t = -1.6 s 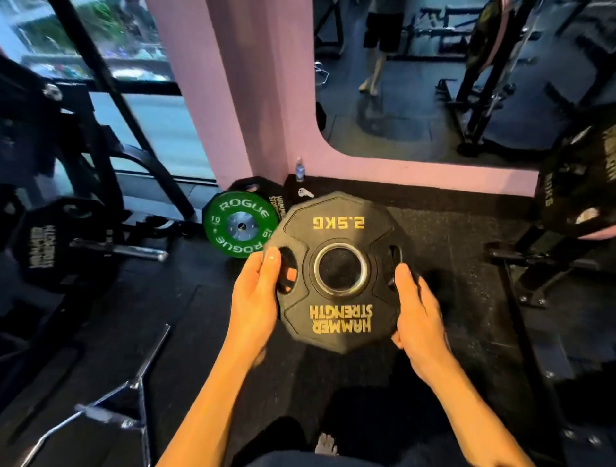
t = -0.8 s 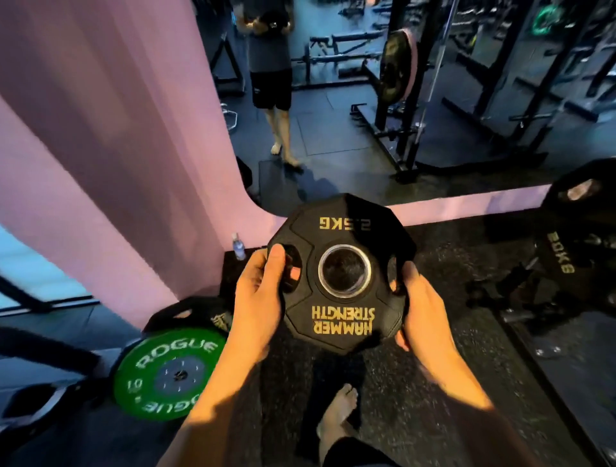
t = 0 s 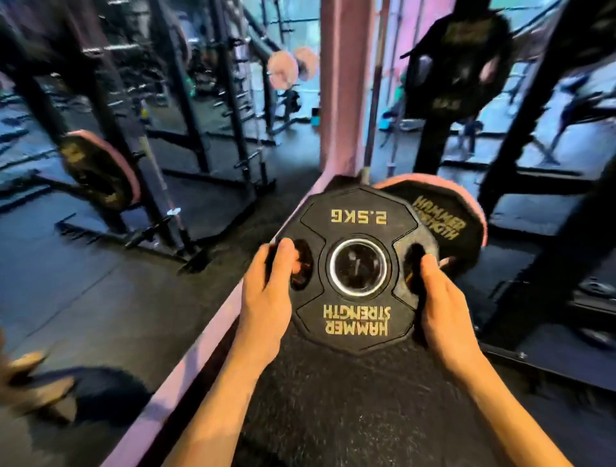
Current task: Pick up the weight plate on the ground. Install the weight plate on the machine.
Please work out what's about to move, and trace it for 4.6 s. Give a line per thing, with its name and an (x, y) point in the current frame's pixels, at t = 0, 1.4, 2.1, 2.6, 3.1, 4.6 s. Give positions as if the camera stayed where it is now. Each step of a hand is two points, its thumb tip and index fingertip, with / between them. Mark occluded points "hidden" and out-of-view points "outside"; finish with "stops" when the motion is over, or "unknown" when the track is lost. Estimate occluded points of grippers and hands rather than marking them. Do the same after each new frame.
black 2.5 kg Hammer Strength plate: (357, 269) outside outside outside outside hidden
left hand: (288, 245)/(299, 242) outside outside outside (437, 3)/(435, 9) (397, 464)/(392, 460)
right hand: (425, 256)/(392, 278) outside outside outside outside outside

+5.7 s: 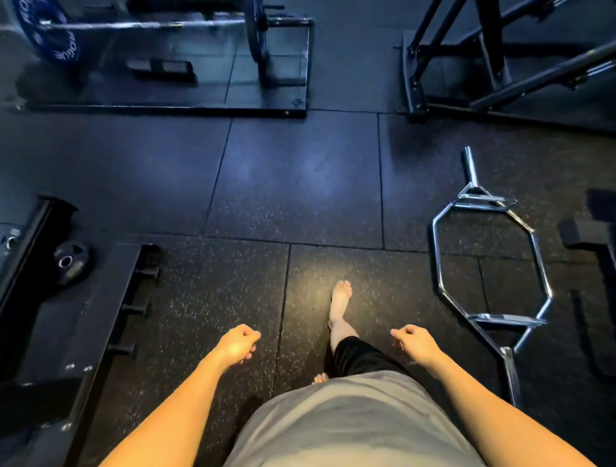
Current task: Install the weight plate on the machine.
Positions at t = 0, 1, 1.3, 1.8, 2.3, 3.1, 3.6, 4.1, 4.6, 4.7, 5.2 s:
black 2.5 kg Hammer Strength plate: hidden (11, 242) (11, 242) (11, 242) (11, 242) (11, 242) (9, 240) outside outside outside outside
left hand: (257, 331)/(255, 339) (140, 139)/(146, 143) (106, 136)/(111, 140) (31, 142)/(37, 140) outside (9, 242)/(14, 240) (13, 244)/(17, 248) outside outside outside outside
right hand: (389, 327)/(396, 338) (230, 87)/(233, 84) (160, 73)/(162, 68) (32, 77)/(31, 70) outside outside (2, 234)/(8, 234) outside outside outside outside

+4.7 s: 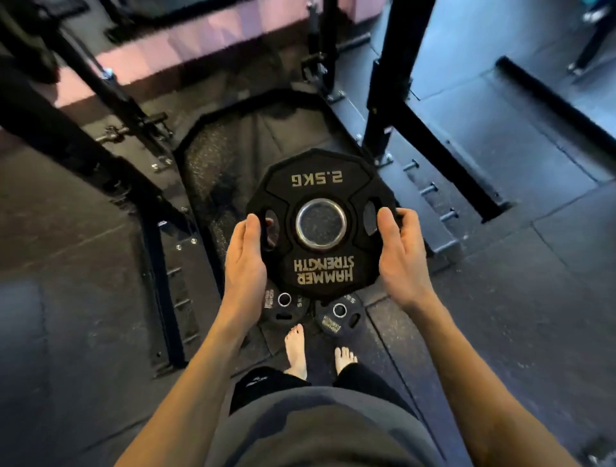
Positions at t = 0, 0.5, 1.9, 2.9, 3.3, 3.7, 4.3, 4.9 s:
black 2.5 kg Hammer Strength plate: (321, 224) (95, 414) outside outside outside outside outside outside
left hand: (254, 216)/(279, 223) outside unknown
right hand: (382, 209)/(379, 216) (148, 335)/(158, 346) outside outside outside outside outside outside

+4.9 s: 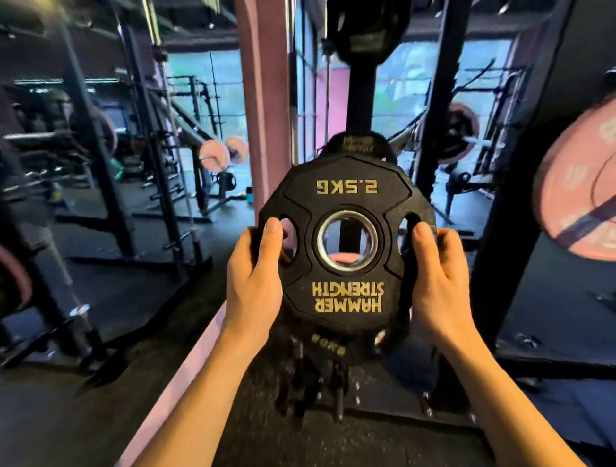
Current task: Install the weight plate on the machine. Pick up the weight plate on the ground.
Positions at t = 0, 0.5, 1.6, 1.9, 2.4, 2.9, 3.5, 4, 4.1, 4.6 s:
black 2.5 kg Hammer Strength plate: (346, 243) (384, 6) (369, 6) (368, 6) (366, 35) hidden hidden hidden hidden hidden
left hand: (279, 211)/(294, 215) outside/(333, 17) outside outside (333, 133)/(337, 134) (314, 331)/(316, 338) outside outside outside outside
right hand: (420, 215)/(413, 234) outside/(436, 17) outside/(398, 8) outside/(397, 11) (410, 118)/(403, 131) (401, 334)/(397, 346) outside outside unknown

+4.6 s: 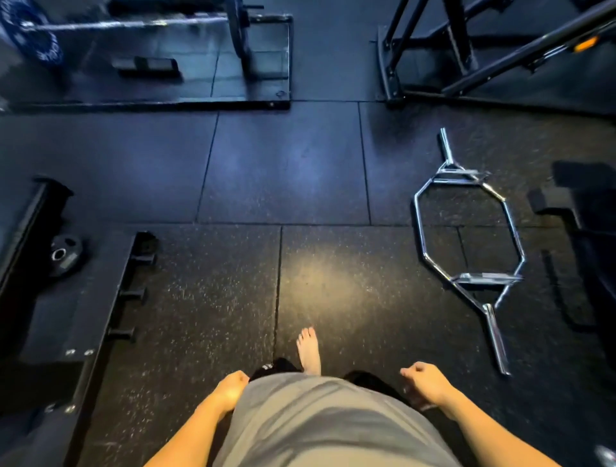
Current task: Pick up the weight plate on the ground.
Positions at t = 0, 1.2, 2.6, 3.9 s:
right hand: (400, 361)/(406, 372) (267, 66)/(271, 64) outside (27, 212)/(30, 208)

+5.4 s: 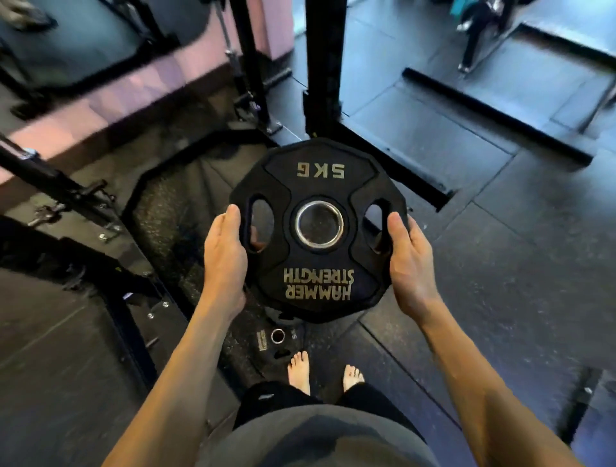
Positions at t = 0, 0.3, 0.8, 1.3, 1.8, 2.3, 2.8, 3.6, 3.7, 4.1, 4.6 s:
black 5 kg Hammer Strength plate: (319, 226) (244, 286) outside hidden hidden hidden hidden outside outside outside outside
left hand: (230, 208)/(253, 215) (112, 316)/(150, 311) unknown
right hand: (388, 213)/(375, 205) (317, 220)/(300, 228) outside unknown

